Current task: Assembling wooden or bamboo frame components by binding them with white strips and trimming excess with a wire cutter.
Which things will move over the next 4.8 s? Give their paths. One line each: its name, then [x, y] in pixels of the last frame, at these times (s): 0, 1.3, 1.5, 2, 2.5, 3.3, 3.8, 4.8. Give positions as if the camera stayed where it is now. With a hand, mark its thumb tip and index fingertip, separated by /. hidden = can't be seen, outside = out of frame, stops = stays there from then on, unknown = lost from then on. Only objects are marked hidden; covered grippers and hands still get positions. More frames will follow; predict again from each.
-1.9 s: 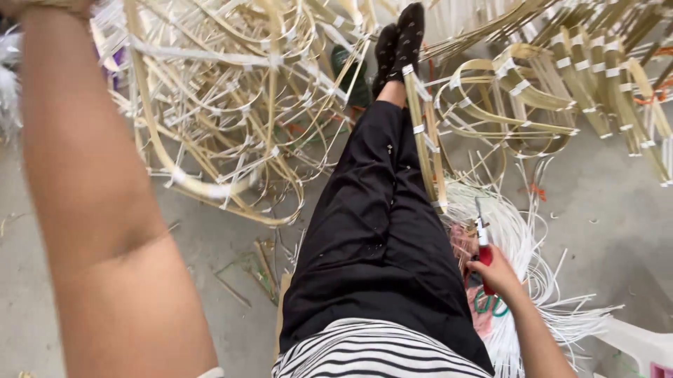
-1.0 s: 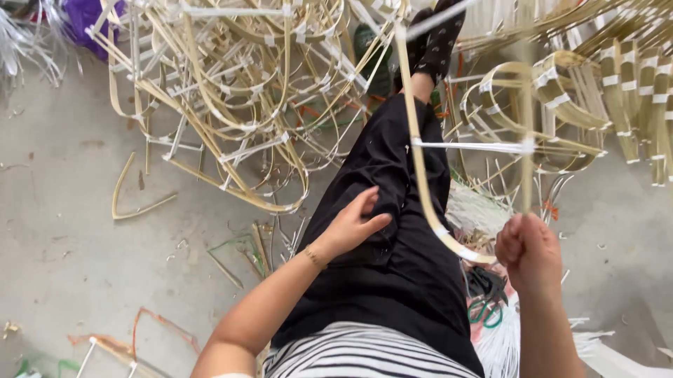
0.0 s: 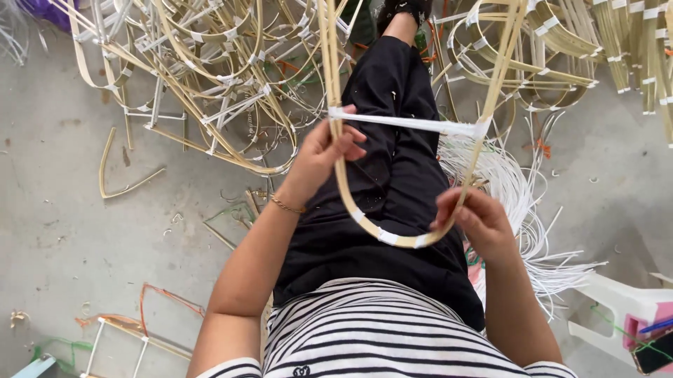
U-shaped bamboo frame pair with white bindings: [410, 124] [469, 120] [481, 131] [417, 162] [422, 166] [656, 252] [511, 208] [515, 193]
left hand: [347, 134]/[353, 110] [375, 148]/[381, 137] [394, 183]/[397, 178] [378, 225]/[368, 221] [379, 223]/[370, 220] [447, 91]/[419, 17] [396, 82]/[401, 73] [402, 53]/[410, 32]
right hand: [460, 215]/[443, 209] [480, 204]/[514, 168] [488, 228]/[512, 210] [389, 227]/[392, 222] [386, 226]/[392, 223] [595, 167]/[545, 153] [553, 141]/[515, 142] [568, 153]/[526, 144]

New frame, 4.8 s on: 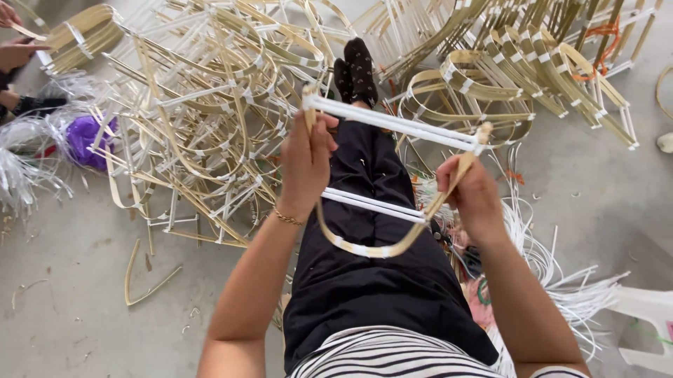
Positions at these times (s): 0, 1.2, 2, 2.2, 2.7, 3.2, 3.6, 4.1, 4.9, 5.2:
red-handled pruning shears: hidden [437, 231] [437, 231] [431, 244] [461, 228] [382, 252] [434, 236] [395, 226] [406, 241] [418, 242]
U-shaped bamboo frame pair with white bindings: [376, 194] [291, 264] [294, 241] [295, 247] [268, 255] [264, 269] [293, 355] outside outside outside
left hand: [320, 123]/[324, 109] [387, 299]/[386, 290] [382, 230]/[394, 208] [391, 228]/[393, 211] [342, 187]/[331, 188] [328, 186]/[318, 186] [332, 234]/[342, 243] [358, 257]/[372, 255] [367, 265]/[379, 270] [376, 268]/[391, 273]
right hand: [471, 167]/[446, 169] [402, 304]/[407, 322] [444, 265]/[456, 250] [446, 270]/[454, 267] [502, 260]/[499, 248] [430, 312]/[438, 254] [462, 273]/[454, 271] [428, 321]/[405, 263] [411, 308]/[396, 271] [422, 326]/[409, 282]

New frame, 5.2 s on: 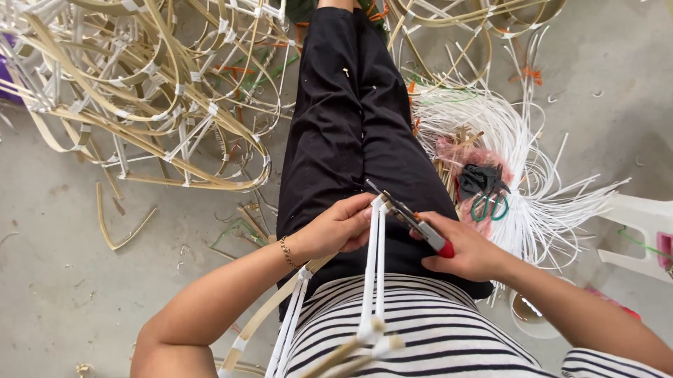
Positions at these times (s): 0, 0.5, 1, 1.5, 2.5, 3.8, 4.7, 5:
red-handled pruning shears: [419, 224] [437, 179] [439, 135] [449, 203] [423, 212] [421, 220] [498, 163] [486, 200]
U-shaped bamboo frame pair with white bindings: [305, 331] [291, 283] [315, 292] [324, 306] [311, 307] [336, 232] [255, 202] [319, 129]
left hand: [373, 209]/[390, 212] [325, 144]/[336, 134] [363, 192]/[367, 162] [388, 190]/[382, 200] [378, 195]/[370, 219] [370, 202]/[367, 220] [212, 36]/[214, 32] outside
right hand: [424, 263]/[411, 218] [420, 223]/[413, 199] [409, 192]/[399, 157] [450, 248]/[445, 222] [438, 247]/[425, 191] [422, 248]/[422, 225] [488, 184]/[496, 162] [472, 172]/[479, 151]

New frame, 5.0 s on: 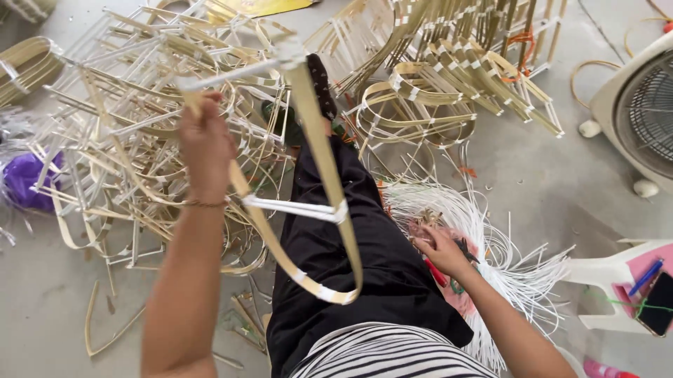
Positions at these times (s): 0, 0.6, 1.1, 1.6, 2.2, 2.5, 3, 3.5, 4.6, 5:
U-shaped bamboo frame pair with white bindings: [289, 200] [330, 212] [127, 142] [124, 126] stops
U-shaped bamboo frame pair with white bindings: hidden [404, 113] [404, 113] [404, 113] [406, 121] [393, 148] [343, 159] [345, 172] [365, 159] [370, 155]
thin U-shaped bamboo frame with white bindings: hidden hidden hidden hidden hidden [407, 128] [387, 135] stops
left hand: [211, 97]/[227, 100] [288, 241]/[288, 217] [99, 157]/[22, 146] [338, 244]/[325, 216] [333, 232]/[326, 215] [326, 235]/[319, 218] [282, 191]/[307, 196] [290, 206]/[305, 213] [323, 256]/[337, 252] [326, 249]/[334, 248]
right hand: [417, 245]/[420, 229] [370, 252]/[363, 240] [367, 254]/[362, 229] [387, 166]/[390, 150] [396, 153]/[401, 148] [370, 215]/[372, 211] [337, 265]/[333, 256] [335, 282]/[338, 274] [400, 170]/[389, 173] [405, 171]/[396, 173]

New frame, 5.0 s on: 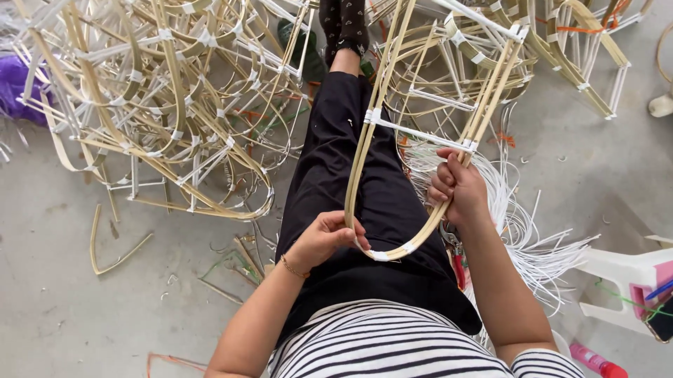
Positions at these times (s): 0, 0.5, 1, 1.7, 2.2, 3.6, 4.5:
U-shaped bamboo frame pair with white bindings: [419, 131] [401, 135] [361, 142] [356, 116] [376, 166] [384, 173] [382, 173]
left hand: [351, 233]/[360, 232] [342, 188]/[344, 172] [328, 173]/[341, 176] [329, 198]/[335, 183] [326, 192]/[333, 174] [337, 202]/[341, 187] [330, 196]/[341, 181]
right hand: [455, 154]/[443, 154] [441, 166]/[442, 150] [434, 170]/[421, 176] [439, 163]/[411, 162] [445, 173]/[423, 165] [432, 178]/[431, 159] [472, 98]/[439, 94]

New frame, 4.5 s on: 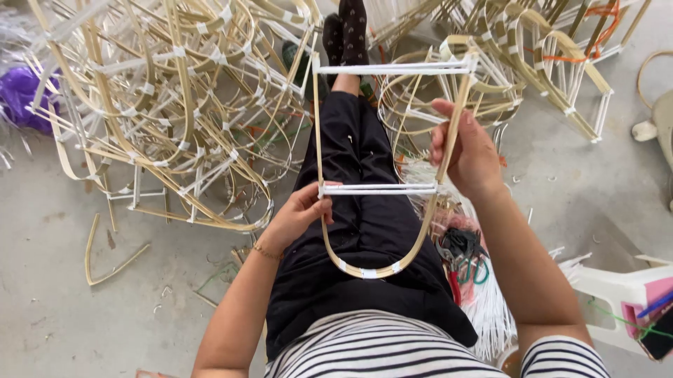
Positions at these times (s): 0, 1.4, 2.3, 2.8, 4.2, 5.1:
red-handled pruning shears: [451, 275] [451, 275] [445, 256] [449, 240] [408, 249] [397, 248]
U-shaped bamboo frame pair with white bindings: [381, 181] [358, 189] [296, 261] [306, 279] [302, 336] [291, 330]
left hand: [329, 203]/[340, 189] [277, 117]/[283, 111] [339, 192]/[343, 209] [345, 195]/[356, 200] [362, 224]/[372, 226] [360, 224]/[371, 229]
right hand: [467, 111]/[435, 107] [428, 170]/[413, 174] [448, 260]/[464, 262] [463, 257]/[470, 248] [417, 279]/[395, 224] [400, 275]/[391, 238]

